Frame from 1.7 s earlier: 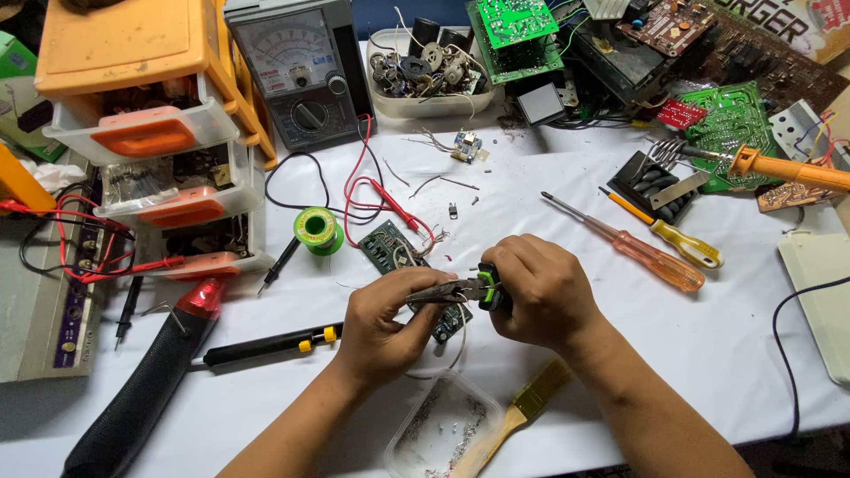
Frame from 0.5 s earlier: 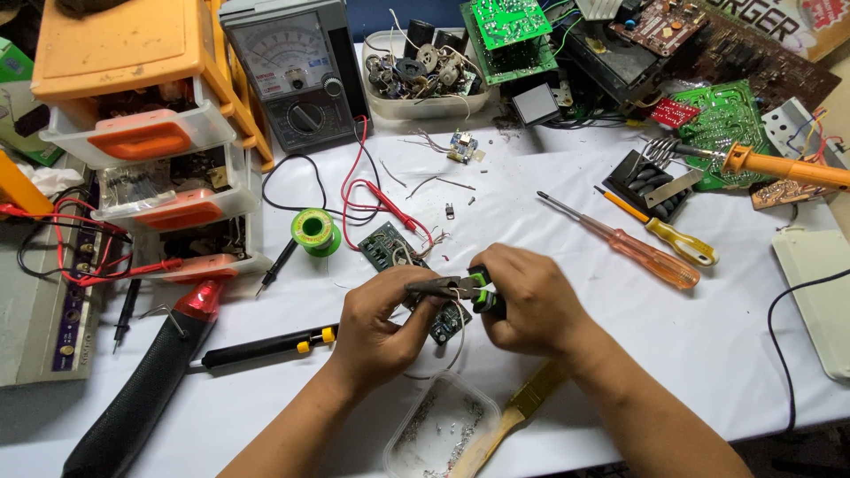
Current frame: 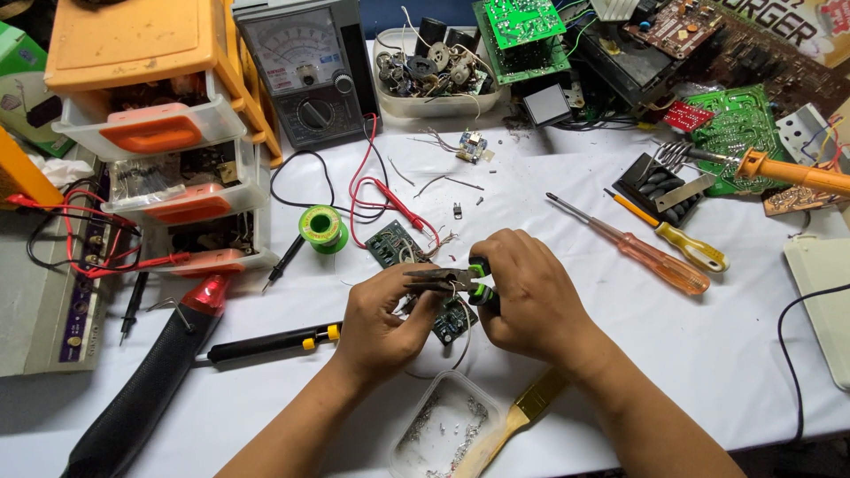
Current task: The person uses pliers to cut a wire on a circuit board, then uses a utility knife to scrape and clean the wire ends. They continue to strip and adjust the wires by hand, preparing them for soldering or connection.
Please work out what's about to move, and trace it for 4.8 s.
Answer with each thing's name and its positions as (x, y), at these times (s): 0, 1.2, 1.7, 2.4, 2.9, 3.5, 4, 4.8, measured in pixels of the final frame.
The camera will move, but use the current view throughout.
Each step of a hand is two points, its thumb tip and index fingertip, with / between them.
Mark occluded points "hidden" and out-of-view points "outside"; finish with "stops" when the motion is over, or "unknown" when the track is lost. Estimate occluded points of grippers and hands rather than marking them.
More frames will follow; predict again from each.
left hand: (442, 280)/(453, 278) (449, 280)/(448, 282) (444, 280)/(451, 284) (446, 278)/(446, 281) (435, 271)/(435, 267) (438, 268)/(437, 263) (440, 270)/(437, 262) (446, 286)/(441, 271)
right hand: (494, 286)/(473, 257) (486, 294)/(461, 255) (483, 291)/(455, 259) (481, 305)/(456, 264) (466, 300)/(441, 258) (457, 293)/(434, 241) (463, 281)/(444, 233) (481, 256)/(473, 228)

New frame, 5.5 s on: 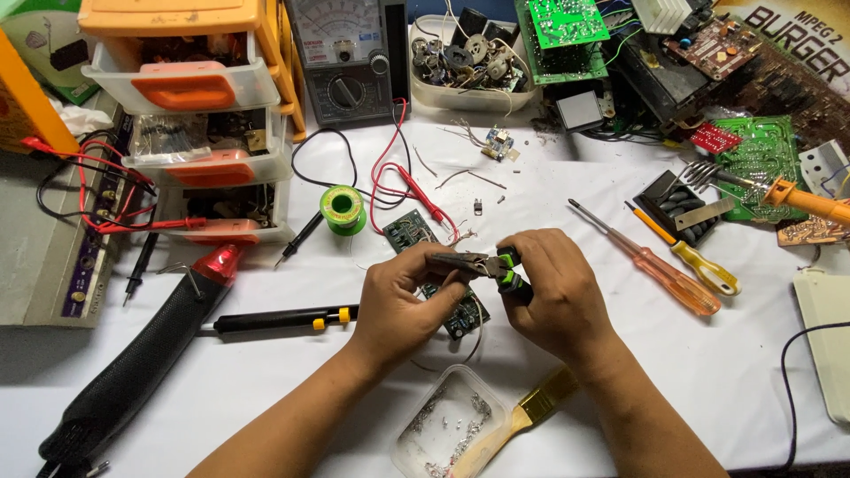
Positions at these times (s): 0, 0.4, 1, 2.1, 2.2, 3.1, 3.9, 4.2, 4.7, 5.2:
green and black needle-nose pliers: (494, 267) (501, 276) (498, 270) (597, 278) (607, 293) (653, 338) stops
left hand: (461, 280)/(465, 266) (465, 282)/(473, 271) (461, 277)/(469, 267) (431, 238)/(433, 231) (433, 238)/(434, 232) (462, 267)/(462, 256) (463, 267)/(473, 259) (463, 269)/(474, 262) (444, 258)/(446, 249) (415, 236)/(412, 223)
right hand: (501, 259)/(498, 245) (492, 273)/(503, 271) (496, 276)/(496, 265) (589, 300)/(593, 246) (606, 319)/(606, 260) (481, 259)/(476, 241) (478, 264)/(477, 265) (484, 254)/(479, 266) (580, 199)/(580, 203) (579, 185)/(573, 177)

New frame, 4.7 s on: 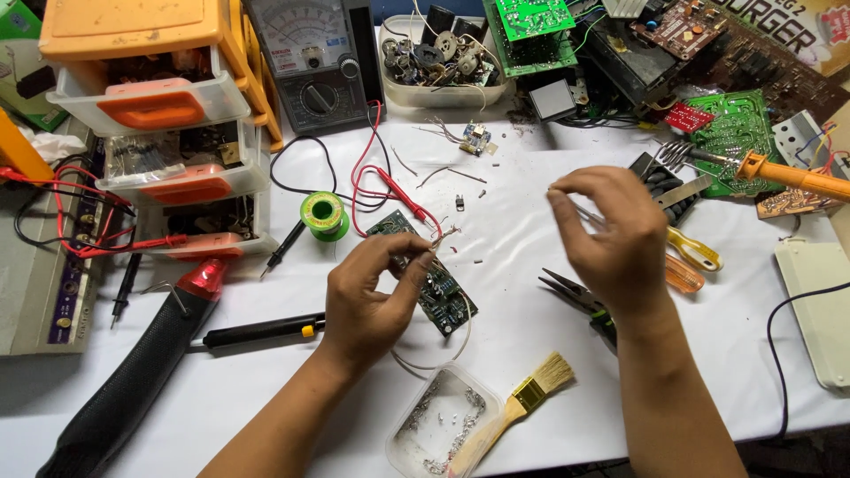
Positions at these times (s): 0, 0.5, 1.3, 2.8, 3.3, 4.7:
left hand: (426, 256)/(426, 247) (395, 236)/(392, 223) (409, 242)/(409, 229) (429, 252)/(434, 243) (419, 249)/(423, 243) (419, 249)/(416, 250)
right hand: (555, 187)/(555, 191) (554, 174)/(548, 166) (483, 34)/(467, 4) (489, 223)/(488, 250) (634, 284)/(625, 253) (710, 175)/(733, 175)

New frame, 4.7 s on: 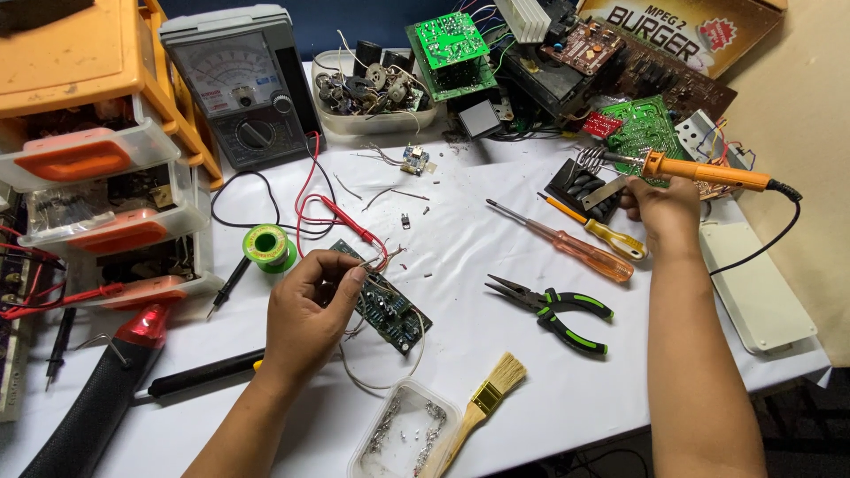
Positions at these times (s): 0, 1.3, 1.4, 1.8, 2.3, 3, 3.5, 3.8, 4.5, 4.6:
utility knife blade: (607, 191) (493, 223) (447, 236) (428, 244) (432, 244) (393, 258) (384, 280) (382, 279) stops
thin white wire: (397, 384) (400, 384) (401, 382) (399, 377) (401, 374) (402, 367) stops
left hand: (360, 271)/(359, 273) (351, 264)/(352, 260) (351, 263)/(350, 259) (353, 261)/(354, 259) (336, 257)/(341, 256) (369, 268)/(366, 270) (377, 275)/(373, 273) stops
right hand: (627, 175)/(648, 173) (502, 238)/(495, 208) (457, 250)/(454, 200) (430, 234)/(421, 227) (434, 244)/(431, 231) (401, 269)/(400, 262) (388, 277)/(391, 285) stops

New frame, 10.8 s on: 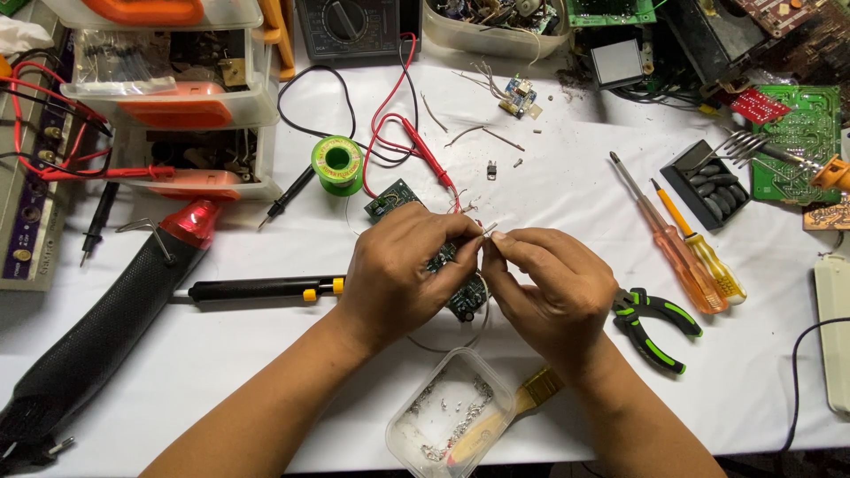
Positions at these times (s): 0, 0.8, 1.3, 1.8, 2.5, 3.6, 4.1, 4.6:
utility knife blade: (487, 239) (643, 180) (621, 232) (648, 248) stops
left hand: (478, 236)/(481, 229) (459, 221)/(455, 219) (462, 223)/(465, 217) (470, 235)/(474, 227) (471, 250)/(484, 245) (475, 239)/(484, 239) (472, 241)/(483, 237) (471, 247)/(487, 244)
right hand: (491, 237)/(488, 240) (641, 196)/(645, 185) (637, 239)/(635, 237) (504, 230)/(492, 230) (493, 248)/(487, 250) (487, 255)/(482, 243) (487, 245)/(487, 239) (496, 249)/(486, 255)

